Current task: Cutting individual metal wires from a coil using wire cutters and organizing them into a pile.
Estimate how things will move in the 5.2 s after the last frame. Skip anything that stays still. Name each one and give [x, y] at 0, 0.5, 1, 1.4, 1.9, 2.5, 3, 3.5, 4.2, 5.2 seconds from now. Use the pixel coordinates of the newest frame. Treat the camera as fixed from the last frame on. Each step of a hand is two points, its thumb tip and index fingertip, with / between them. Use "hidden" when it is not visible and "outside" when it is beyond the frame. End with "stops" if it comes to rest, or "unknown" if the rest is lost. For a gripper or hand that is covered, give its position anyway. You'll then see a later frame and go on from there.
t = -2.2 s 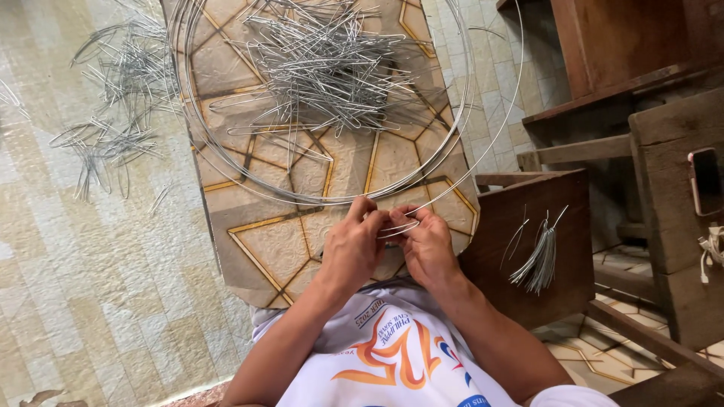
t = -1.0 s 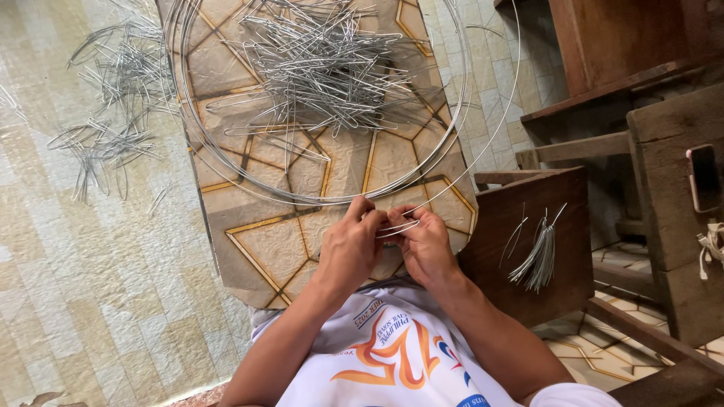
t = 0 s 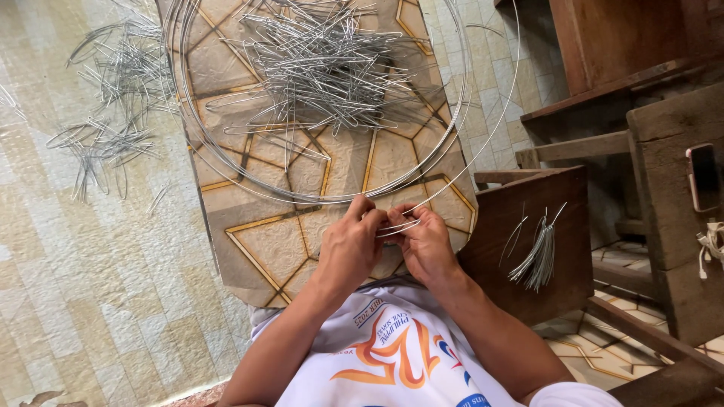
green-handled wire cutters: hidden hidden [358, 239] [358, 239] [358, 239] [358, 239] [361, 240] [392, 243] [369, 225] [367, 227]
short bent wire pieces: [394, 230] [394, 229] [362, 218] [333, 207] [292, 192] [290, 199] [290, 203] [287, 202] [291, 199] [295, 199]
left hand: [381, 240]/[385, 224] [380, 242]/[384, 226] [331, 190]/[328, 188] [283, 189]/[280, 183] [257, 175]/[279, 164] [289, 191]/[296, 187] [275, 190]/[283, 186] [271, 192]/[275, 189] [273, 188]/[281, 185] [276, 190]/[283, 188]
right hand: [388, 209]/[393, 210] [389, 211]/[394, 210] [402, 234]/[398, 218] [367, 244]/[372, 209] [347, 209]/[350, 203] [356, 246]/[359, 223] [383, 255]/[376, 237] [405, 262]/[388, 251] [375, 245]/[369, 251] [359, 252]/[374, 231]

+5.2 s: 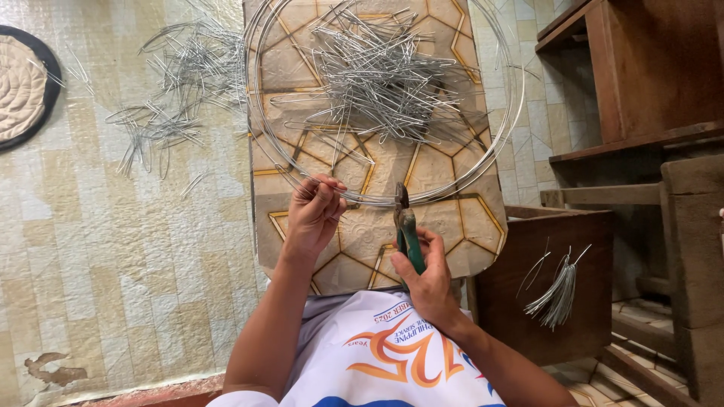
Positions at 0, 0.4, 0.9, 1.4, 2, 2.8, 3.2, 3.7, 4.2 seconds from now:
green-handled wire cutters: [406, 228] [404, 229] [401, 231] [403, 239] [419, 253] stops
short bent wire pieces: [339, 196] [340, 197] [339, 197] [331, 195] [328, 195] [403, 240] [341, 161] [373, 204] [352, 195]
left hand: [324, 184]/[331, 184] [324, 187]/[332, 186] [326, 188]/[333, 186] [317, 185]/[325, 181] [316, 184]/[323, 181] [412, 229]/[426, 222] [339, 135]/[341, 120] [405, 199]/[408, 193] [373, 184]/[377, 185]
right hand: [393, 253]/[407, 236] [379, 259]/[388, 244] [388, 248]/[388, 256] [401, 270]/[396, 250] [409, 217]/[412, 192] [388, 212]/[391, 205] [410, 200]/[409, 199] [408, 202]/[414, 197] [522, 68]/[516, 88]

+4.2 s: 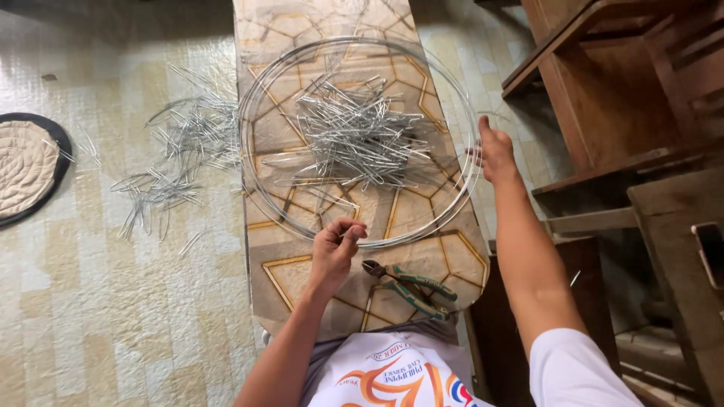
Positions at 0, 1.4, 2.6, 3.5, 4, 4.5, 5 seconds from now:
coil of silver wire: [379, 243] [396, 218] [367, 232] [364, 216] [362, 206] stops
short bent wire pieces: [342, 239] [266, 248] [287, 250] [288, 245] [270, 248] [263, 255] [253, 254]
left hand: [360, 227]/[364, 227] [252, 229]/[265, 227] [292, 234]/[303, 227] [301, 229]/[310, 225] [282, 231]/[292, 227] [270, 237]/[281, 232] [260, 236]/[271, 231]
right hand: [483, 115]/[482, 131] [507, 168]/[495, 173] [510, 214]/[507, 196] [498, 151]/[505, 128] [488, 186]/[486, 178] [513, 119]/[490, 132] [488, 85]/[471, 103]

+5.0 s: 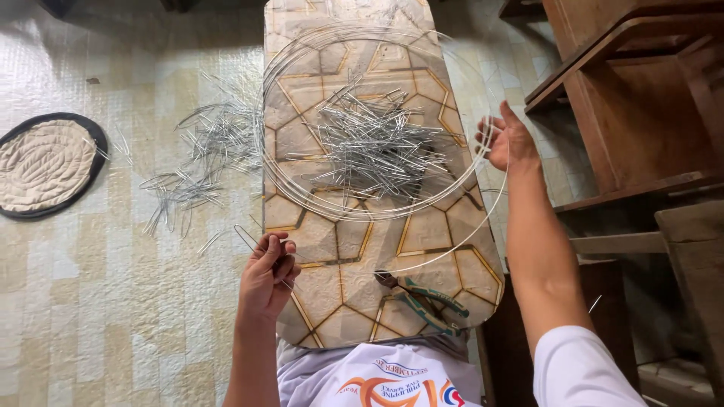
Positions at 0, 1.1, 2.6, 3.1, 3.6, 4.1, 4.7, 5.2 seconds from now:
coil of silver wire: [373, 215] [378, 267] [368, 263] stops
short bent wire pieces: [265, 254] [349, 251] [326, 234] [321, 234] [313, 237] [313, 236] [336, 267] [418, 289]
left hand: [272, 237]/[283, 233] [340, 238]/[353, 231] [314, 221]/[328, 246] [305, 225]/[323, 247] [298, 229]/[322, 250] [297, 231]/[322, 252] [322, 257]/[348, 271] [433, 290]/[424, 290]
right hand: [507, 101]/[489, 118] [376, 278]/[371, 255] [371, 267]/[376, 264] [364, 271]/[366, 263] [366, 268]/[364, 263] [372, 268]/[369, 265] [374, 265]/[370, 265] [378, 272]/[377, 267]

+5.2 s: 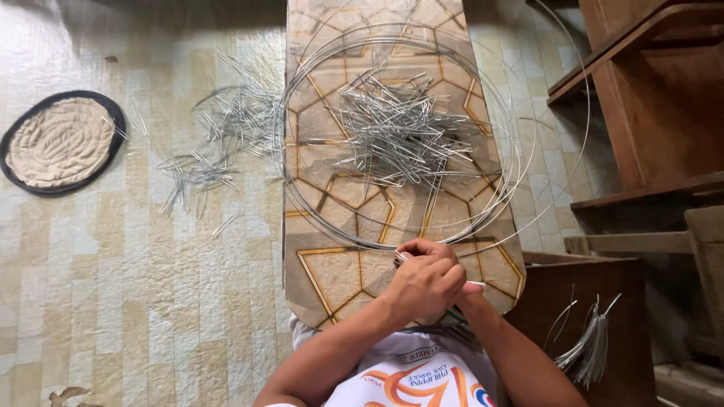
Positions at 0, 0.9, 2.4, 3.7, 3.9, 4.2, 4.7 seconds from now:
short bent wire pieces: [447, 277] [387, 246] [451, 278] [447, 273] [447, 273] [412, 259] [375, 244]
left hand: [463, 279]/[452, 279] [407, 249]/[413, 243] [463, 282]/[458, 280] [456, 280]/[446, 277] [452, 281]/[445, 275] [425, 262]/[427, 256] [369, 234]/[383, 231]
right hand: [405, 259]/[401, 254] [404, 256]/[413, 249] [463, 267]/[468, 263] [459, 264]/[460, 268] [458, 265]/[459, 269] [506, 245]/[491, 242] [441, 251]/[434, 248]

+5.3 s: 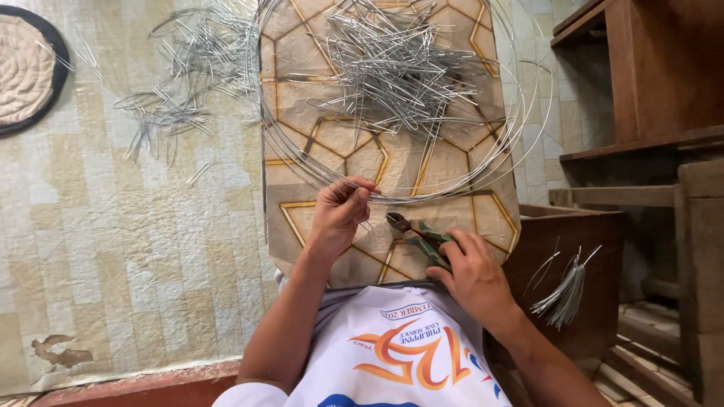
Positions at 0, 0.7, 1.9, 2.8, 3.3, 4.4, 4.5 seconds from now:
green-handled wire cutters: [423, 236] [415, 255] [414, 228] [499, 218] [511, 214] [451, 225] [450, 227]
short bent wire pieces: [360, 209] [360, 210] [364, 196] [368, 195] [360, 191] [350, 194] [350, 195]
left hand: [367, 189]/[371, 185] [371, 192]/[376, 188] [399, 208]/[392, 202] [403, 207]/[396, 203] [393, 202]/[382, 198] [387, 204]/[375, 201] [389, 206]/[378, 203]
right hand: [427, 268]/[443, 250] [432, 286]/[416, 255] [407, 257]/[413, 260] [413, 258]/[418, 262] [412, 258]/[417, 264] [401, 266]/[405, 231] [397, 263]/[398, 240]

